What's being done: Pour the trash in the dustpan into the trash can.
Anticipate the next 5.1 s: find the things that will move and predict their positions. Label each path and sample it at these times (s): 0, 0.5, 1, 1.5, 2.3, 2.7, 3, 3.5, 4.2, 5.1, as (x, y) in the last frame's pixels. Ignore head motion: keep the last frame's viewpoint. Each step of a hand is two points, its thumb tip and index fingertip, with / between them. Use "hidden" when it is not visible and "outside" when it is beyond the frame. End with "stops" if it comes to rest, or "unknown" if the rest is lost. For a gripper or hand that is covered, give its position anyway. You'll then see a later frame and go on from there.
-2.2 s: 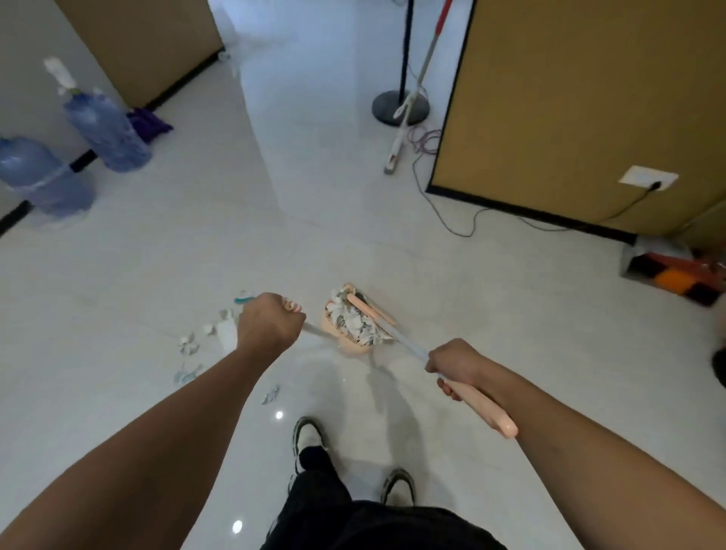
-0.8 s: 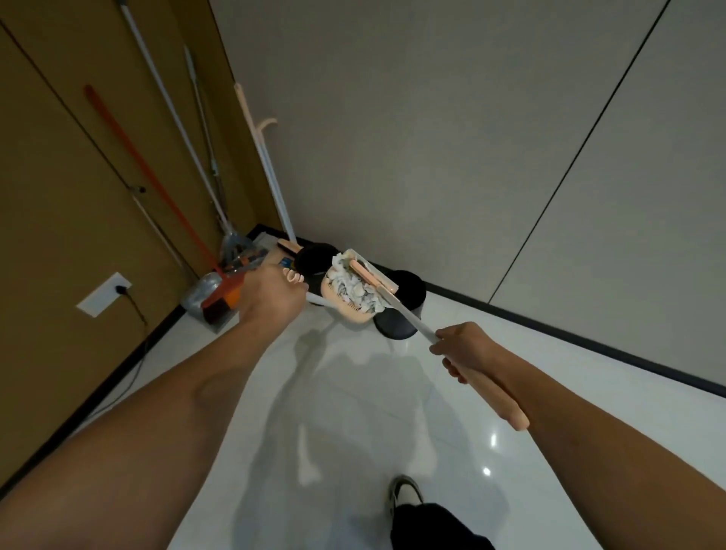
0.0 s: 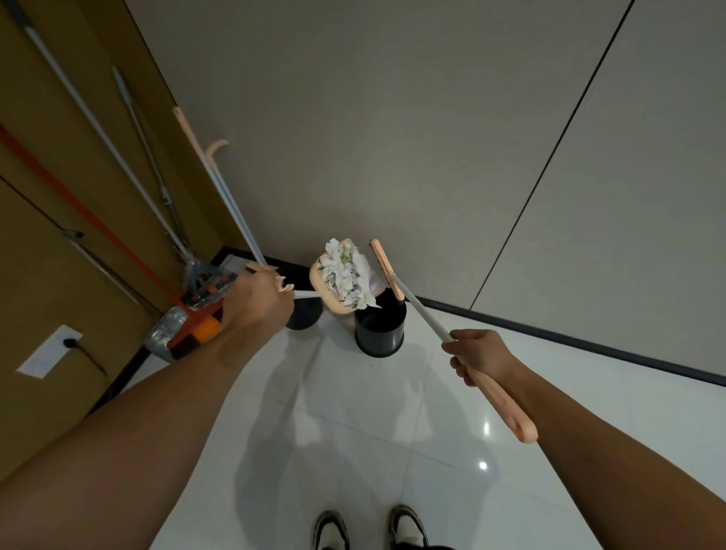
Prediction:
peach long-handled dustpan: (329, 288) (331, 284) (331, 277) (330, 279) (335, 282) (341, 277) (346, 277) (350, 264) (356, 271) (296, 301)
peach broom with white shaft: (433, 323) (422, 313) (430, 322) (443, 339) (442, 347) (442, 344) (445, 349) (446, 348) stops
pile of crumpled paper scraps: (346, 274) (356, 280) (357, 280) (355, 286) (350, 286) (359, 297) (362, 298) (373, 319) (382, 319) (382, 319)
left hand: (279, 284)/(269, 288) (293, 299)/(289, 303) (303, 293)/(294, 295) (309, 294)/(301, 293) (309, 305)/(303, 300) (316, 312)/(319, 302) (305, 324)/(310, 315) (305, 315)/(310, 312) (295, 320)/(302, 311) (247, 282)/(241, 285)
right hand: (446, 348)/(447, 338) (434, 337)/(437, 326) (443, 350)/(446, 338) (458, 365)/(457, 361) (455, 371)/(456, 367) (456, 371)/(457, 364) (458, 376)/(460, 369) (459, 374)/(460, 370) (460, 373)/(460, 367) (450, 363)/(453, 366)

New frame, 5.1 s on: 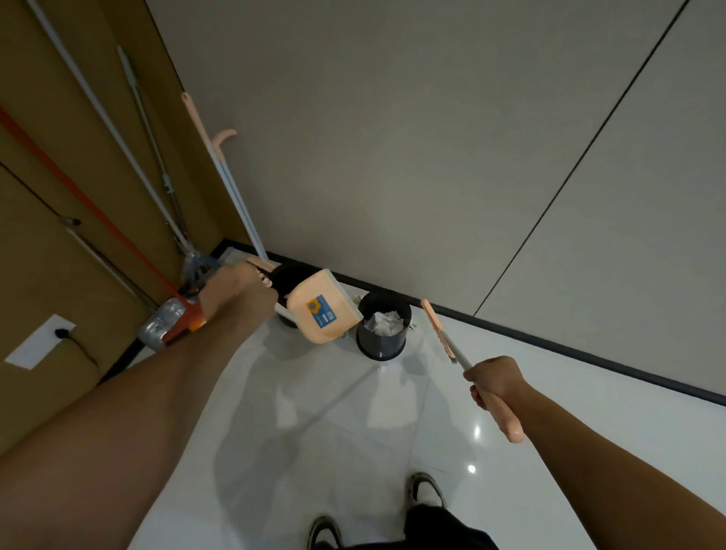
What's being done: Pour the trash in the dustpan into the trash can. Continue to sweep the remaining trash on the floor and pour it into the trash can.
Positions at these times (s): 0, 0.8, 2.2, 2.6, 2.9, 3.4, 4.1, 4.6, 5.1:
peach long-handled dustpan: (313, 307) (377, 322) (380, 362) (367, 371) (347, 363) (345, 361) (343, 343) (362, 310) (348, 333)
peach broom with white shaft: (459, 356) (474, 305) (466, 367) (429, 382) (402, 339) (403, 329) (413, 300) (398, 288) (392, 264)
black round trash can: (383, 325) (383, 325) (383, 325) (383, 325) (383, 325) (395, 315) (433, 316) stops
pile of crumpled paper scraps: (385, 323) (385, 323) (385, 323) (385, 323) (385, 323) (393, 321) (428, 320) stops
left hand: (262, 286)/(255, 289) (335, 324)/(328, 328) (339, 361)/(332, 363) (325, 372)/(320, 375) (309, 371)/(307, 375) (306, 366)/(303, 371) (305, 344)/(304, 352) (327, 327)/(329, 330) (290, 349)/(292, 359)
right hand: (469, 376)/(471, 379) (487, 317)/(488, 317) (482, 382)/(482, 386) (450, 395)/(451, 396) (415, 348)/(416, 349) (413, 336)/(411, 338) (420, 310)/(422, 307) (405, 293)/(406, 290) (394, 268)/(396, 274)

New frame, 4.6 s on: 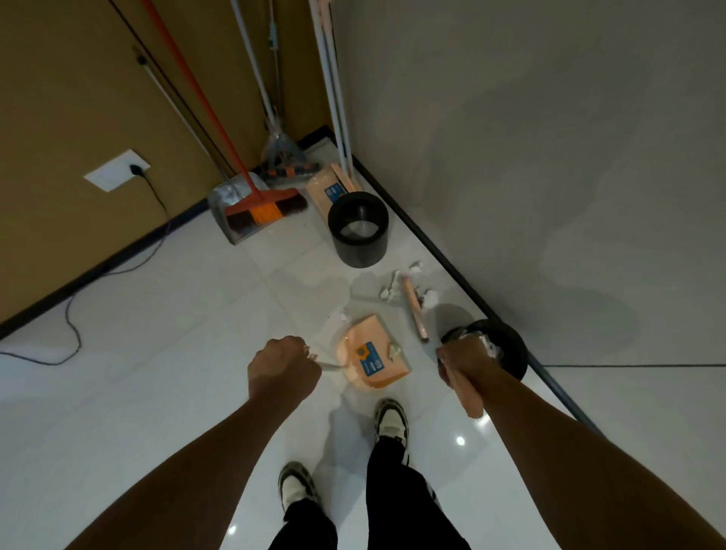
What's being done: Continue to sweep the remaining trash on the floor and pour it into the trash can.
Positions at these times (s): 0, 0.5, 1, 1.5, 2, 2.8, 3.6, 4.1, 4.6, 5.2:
peach long-handled dustpan: (361, 356) (320, 381) (267, 383) (224, 418) (281, 395) (252, 479) outside outside outside outside
peach broom with white shaft: (437, 344) (450, 306) (383, 366) (328, 438) (400, 330) (368, 454) outside outside outside outside
left hand: (302, 357)/(302, 362) (234, 368)/(229, 381) (196, 397)/(197, 404) (171, 419)/(169, 427) (230, 408)/(230, 414) (181, 520)/(184, 532) outside outside outside outside
right hand: (442, 357)/(444, 355) (449, 316)/(448, 321) (388, 394)/(392, 395) (343, 458)/(339, 444) (408, 348)/(410, 355) (389, 467)/(385, 467) outside outside outside outside

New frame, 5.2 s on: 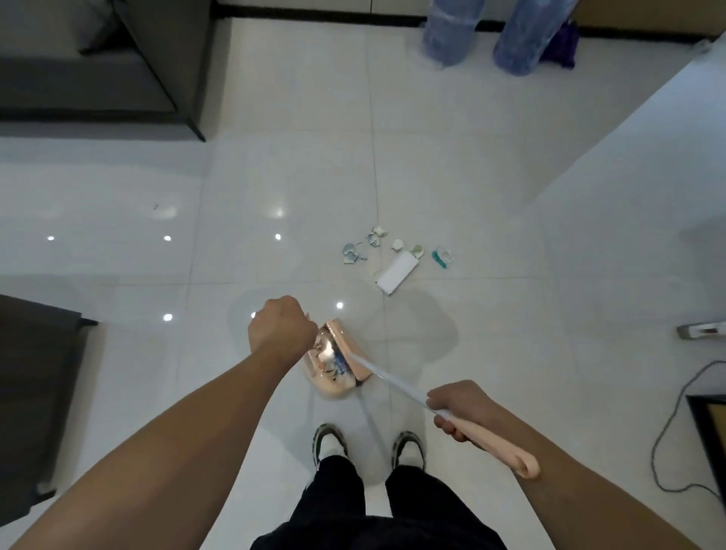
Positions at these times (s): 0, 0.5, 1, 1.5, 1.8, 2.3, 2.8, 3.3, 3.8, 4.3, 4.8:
peach long-handled dustpan: (329, 362) (357, 234) (364, 196) (350, 202) (330, 211) (324, 224) (382, 203) (403, 195) (387, 198) (377, 201) (349, 292)
peach broom with white shaft: (410, 391) (457, 212) (418, 213) (407, 226) (405, 217) (386, 242) (481, 222) (469, 231) (451, 231) (454, 202) (415, 228)
flat white box: (397, 271) (397, 271) (397, 271) (397, 271) (397, 271) (397, 271) (397, 271) (391, 277) (365, 280) (360, 271) (324, 314)
small crumpled wrappers: (365, 244) (365, 244) (351, 253) (331, 272) (311, 285) (311, 287) (349, 273) (354, 272) (347, 264) (336, 262) (303, 329)
teal and clear wrapper: (441, 259) (441, 259) (441, 259) (441, 259) (441, 259) (441, 259) (441, 259) (416, 189) (405, 182) (392, 173) (332, 253)
left hand: (299, 321)/(295, 324) (303, 226)/(305, 233) (310, 193)/(313, 199) (294, 192)/(296, 198) (277, 203)/(278, 209) (266, 217)/(267, 226) (343, 186)/(342, 194) (364, 170)/(361, 177) (345, 178)/(344, 184) (312, 193)/(311, 203) (302, 368)/(306, 372)
right hand: (431, 405)/(431, 408) (464, 228)/(461, 223) (432, 226)/(430, 226) (421, 238)/(422, 235) (409, 229)/(413, 226) (399, 252)/(401, 250) (477, 238)/(480, 240) (475, 243)/(475, 240) (464, 242)/(463, 240) (462, 213)/(462, 210) (430, 238)/(433, 239)

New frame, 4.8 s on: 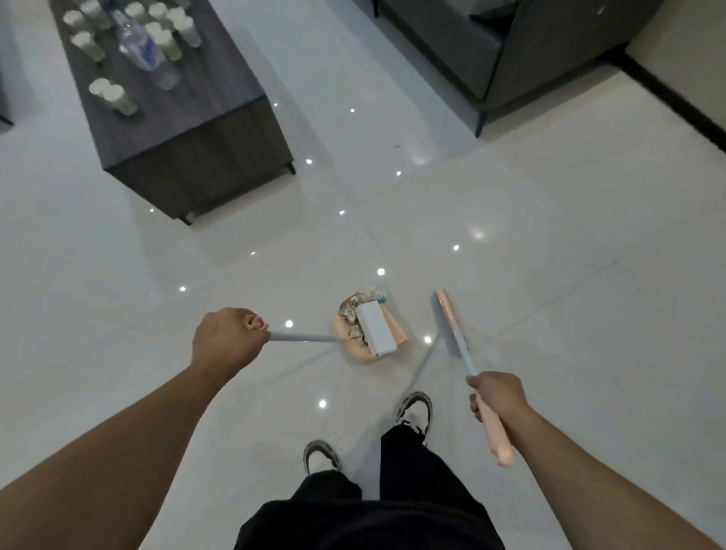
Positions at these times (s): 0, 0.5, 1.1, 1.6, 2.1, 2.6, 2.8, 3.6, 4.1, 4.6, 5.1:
peach long-handled dustpan: (354, 332) (185, 450) (118, 513) (136, 487) (138, 508) (131, 539) (127, 539) outside outside outside outside
peach broom with white shaft: (468, 363) (341, 385) (226, 464) (233, 417) (231, 403) (227, 442) (225, 437) outside outside outside outside
flat white box: (377, 328) (248, 415) (212, 454) (212, 442) (210, 455) (197, 476) (194, 477) outside outside outside outside
small crumpled wrappers: (353, 318) (192, 433) (133, 494) (147, 472) (146, 494) (147, 524) (146, 524) outside outside outside outside
teal and clear wrapper: (380, 296) (240, 382) (220, 399) (204, 412) (200, 431) (194, 459) (193, 458) outside outside outside outside
left hand: (262, 331)/(260, 336) (73, 513)/(75, 524) outside (42, 549)/(54, 544) outside outside outside outside outside unknown
right hand: (469, 385)/(469, 389) (344, 407)/(345, 406) (235, 476)/(247, 456) (240, 432)/(249, 420) (238, 416)/(248, 400) (236, 443)/(243, 432) (234, 448)/(240, 428) outside/(67, 538) outside outside outside

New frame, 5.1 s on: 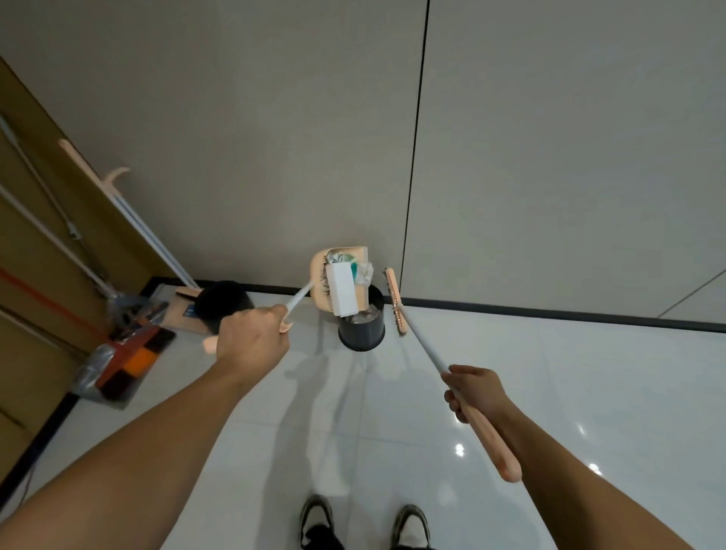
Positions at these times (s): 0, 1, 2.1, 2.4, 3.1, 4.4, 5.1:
peach long-handled dustpan: (324, 282) (325, 260) (326, 251) (300, 247) (277, 348) (274, 349) (307, 251)
peach broom with white shaft: (437, 363) (419, 343) (422, 344) (426, 346) (414, 374) (379, 390) (392, 322)
flat white box: (343, 288) (365, 333) (365, 333) (365, 333) (365, 333) (262, 307) (307, 240)
small crumpled wrappers: (334, 263) (334, 284) (352, 300) (352, 300) (352, 300) (352, 300) hidden
left hand: (275, 331)/(273, 330) (275, 313)/(280, 312) (265, 310)/(271, 306) (244, 303)/(246, 296) (231, 355)/(230, 357) (224, 337)/(222, 341) (258, 306)/(265, 302)
right hand: (444, 377)/(446, 369) (423, 355)/(428, 351) (428, 358)/(432, 353) (430, 363)/(431, 362) (423, 396)/(420, 401) (392, 408)/(392, 399) (401, 343)/(402, 332)

